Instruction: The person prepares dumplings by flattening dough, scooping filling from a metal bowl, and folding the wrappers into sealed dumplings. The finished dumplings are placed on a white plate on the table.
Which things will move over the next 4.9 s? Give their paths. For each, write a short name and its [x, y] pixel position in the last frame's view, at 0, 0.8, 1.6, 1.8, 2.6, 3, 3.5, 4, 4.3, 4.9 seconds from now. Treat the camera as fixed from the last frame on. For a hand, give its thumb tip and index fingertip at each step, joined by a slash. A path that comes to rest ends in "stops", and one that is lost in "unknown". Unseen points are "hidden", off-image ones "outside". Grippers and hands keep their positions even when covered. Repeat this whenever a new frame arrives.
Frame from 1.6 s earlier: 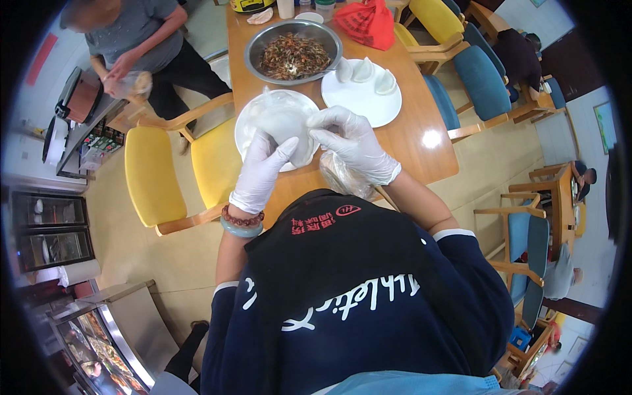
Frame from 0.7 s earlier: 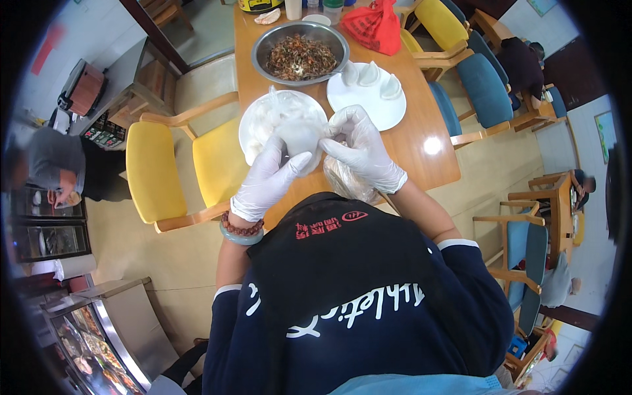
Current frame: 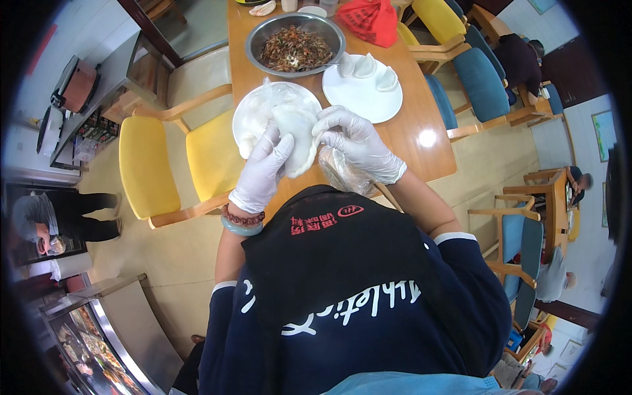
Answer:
white folded dumpling: [297, 140] [302, 145] [316, 144] [317, 146] [317, 146] [315, 151] [316, 156] [348, 171] [363, 172] [338, 142]
left hand: [286, 135]/[289, 116] [290, 134]/[305, 122] [318, 151]/[311, 125] [316, 148]/[312, 128] [314, 151]/[307, 125] [310, 149]/[311, 130] [312, 148]/[320, 137] [348, 175]/[358, 156] [363, 161]/[376, 164] [338, 146]/[346, 130]
right hand: [320, 139]/[315, 131] [331, 149]/[315, 136] [334, 133]/[339, 126] [332, 138]/[333, 133] [338, 140]/[340, 134] [335, 147]/[332, 138] [338, 150]/[332, 143] [359, 176]/[363, 172] [386, 189]/[387, 169] [356, 141]/[364, 134]

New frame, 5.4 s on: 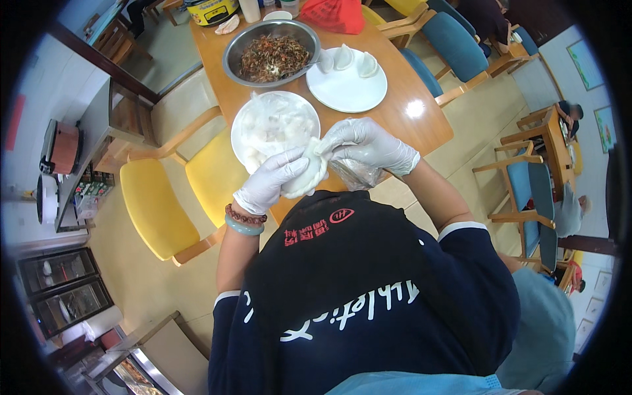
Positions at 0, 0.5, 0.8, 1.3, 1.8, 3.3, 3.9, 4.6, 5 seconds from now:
white folded dumpling: [309, 170] [314, 153] [315, 160] [315, 169] [316, 173] [319, 185] [320, 170] [320, 133] [339, 114]
left hand: [302, 162]/[316, 151] [316, 160]/[318, 141] [314, 160]/[317, 144] [309, 166]/[312, 142] [313, 174]/[310, 142] [313, 179]/[320, 153] [318, 171]/[317, 146] [312, 130]/[313, 119] [325, 114]/[330, 109]
right hand: [335, 159]/[320, 151] [327, 144]/[326, 133] [327, 146]/[320, 136] [327, 153]/[321, 148] [327, 156]/[320, 150] [338, 162]/[325, 156] [331, 149]/[326, 139] [325, 140]/[319, 119] [336, 133]/[342, 106]

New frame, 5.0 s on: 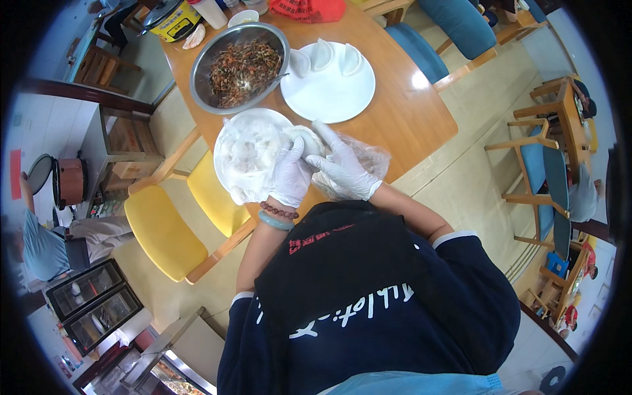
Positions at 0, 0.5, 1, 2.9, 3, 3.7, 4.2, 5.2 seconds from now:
white folded dumpling: [304, 144] [312, 122] [305, 93] [300, 87] stops
plastic-wrapped wooden dough press: [360, 163] [360, 163] [360, 163] [360, 163] [360, 163] [352, 164] [347, 167] [348, 173]
left hand: [295, 140]/[302, 130] [305, 118]/[310, 113] [289, 139]/[293, 134] [276, 156]/[269, 148] [282, 153]/[274, 146] [270, 155]/[261, 146] [305, 209]/[302, 198] [326, 193]/[320, 181]
right hand: [308, 160]/[315, 125] [311, 133]/[315, 110] [310, 103]/[312, 89] [298, 166]/[290, 153] [304, 169]/[295, 155] [391, 196]/[394, 174] [389, 192]/[384, 169] [391, 201]/[394, 191]

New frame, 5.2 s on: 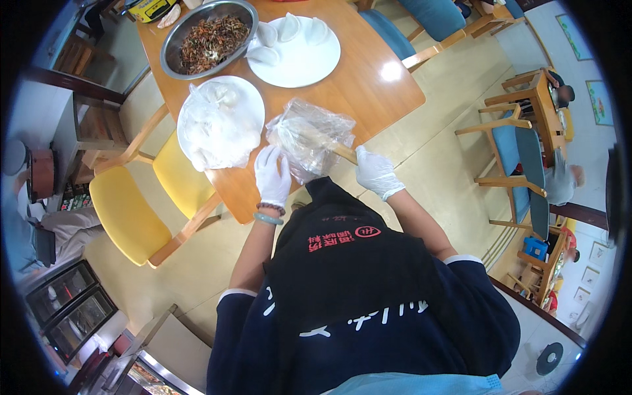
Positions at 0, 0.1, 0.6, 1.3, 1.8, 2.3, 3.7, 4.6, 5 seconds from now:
plastic-wrapped wooden dough press: [311, 136] [314, 137] [317, 145] [319, 145] [305, 130] [281, 128] [318, 145] [316, 138] [283, 130]
left hand: [288, 158]/[281, 145] [298, 134]/[293, 120] [312, 132]/[311, 113] [314, 131]/[314, 113] [291, 187]/[293, 175] [320, 139]/[312, 134] [313, 132]/[311, 114] [298, 151]/[296, 137] [307, 147]/[307, 141]
right hand: [357, 165]/[360, 155] [353, 163]/[356, 153] [342, 172]/[346, 170] [345, 174]/[348, 172] [337, 144]/[334, 128] [285, 111]/[288, 105] [345, 180]/[350, 179] [354, 167]/[358, 162] [287, 111]/[286, 107]

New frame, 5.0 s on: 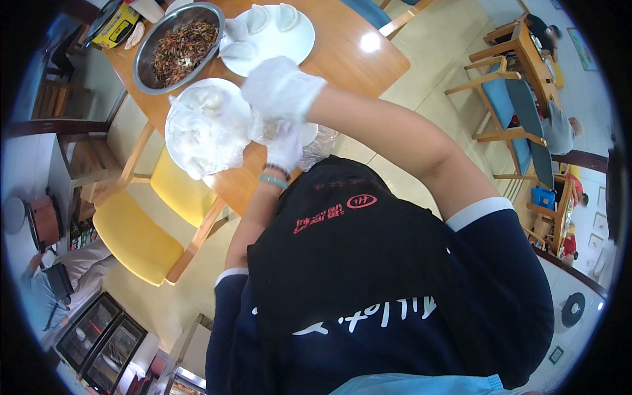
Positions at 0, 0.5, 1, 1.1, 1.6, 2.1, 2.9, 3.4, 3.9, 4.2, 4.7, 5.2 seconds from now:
plastic-wrapped wooden dough press: [267, 123] [265, 123] [289, 113] [299, 121] [307, 130] [308, 141] [309, 119] [303, 121] [279, 125] [281, 117] [287, 115] [286, 123]
left hand: [295, 134]/[294, 129] [302, 124]/[298, 113] [284, 156]/[276, 148] [276, 156]/[267, 148] [297, 111]/[291, 96] unknown
right hand: [267, 104]/[265, 100] [248, 99]/[249, 95] [324, 126]/[321, 116] [348, 137]/[343, 125] [344, 147]/[348, 146] [346, 154]/[349, 154] [355, 128]/[358, 120] [329, 116]/[319, 103] [291, 103]/[278, 100] [262, 102]/[254, 94] [253, 103]/[246, 96] [294, 111]/[284, 104]

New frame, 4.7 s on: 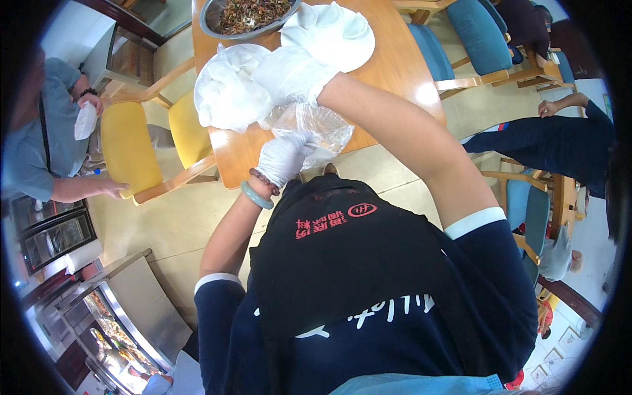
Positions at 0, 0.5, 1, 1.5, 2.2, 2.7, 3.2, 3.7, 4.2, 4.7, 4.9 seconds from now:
plastic-wrapped wooden dough press: [291, 114] [286, 120] [320, 131] [322, 138] [325, 145] [326, 140] [323, 135] [294, 107] [281, 107] [282, 110] [293, 108]
white piece of dough: [312, 145] [307, 137] [307, 137] [307, 137] [307, 137] [307, 137] [307, 137] [307, 137] [313, 137] [314, 138] [306, 134]
left hand: [307, 147]/[305, 145] [290, 142]/[292, 137] [311, 116]/[307, 99] [318, 115]/[317, 99] [315, 120]/[317, 104] [315, 119]/[316, 102] [318, 112]/[319, 97] [281, 162]/[281, 154] [316, 115]/[312, 104] [313, 116]/[312, 109] [293, 135]/[291, 131]
right hand: [266, 88]/[266, 79] [299, 113]/[294, 103] [345, 161]/[351, 149] [345, 167]/[355, 165] [348, 184]/[354, 181] [346, 181]/[354, 177] [342, 161]/[352, 161] [321, 120]/[317, 105] [284, 84]/[286, 80] [285, 88]/[286, 85] [310, 112]/[309, 108]

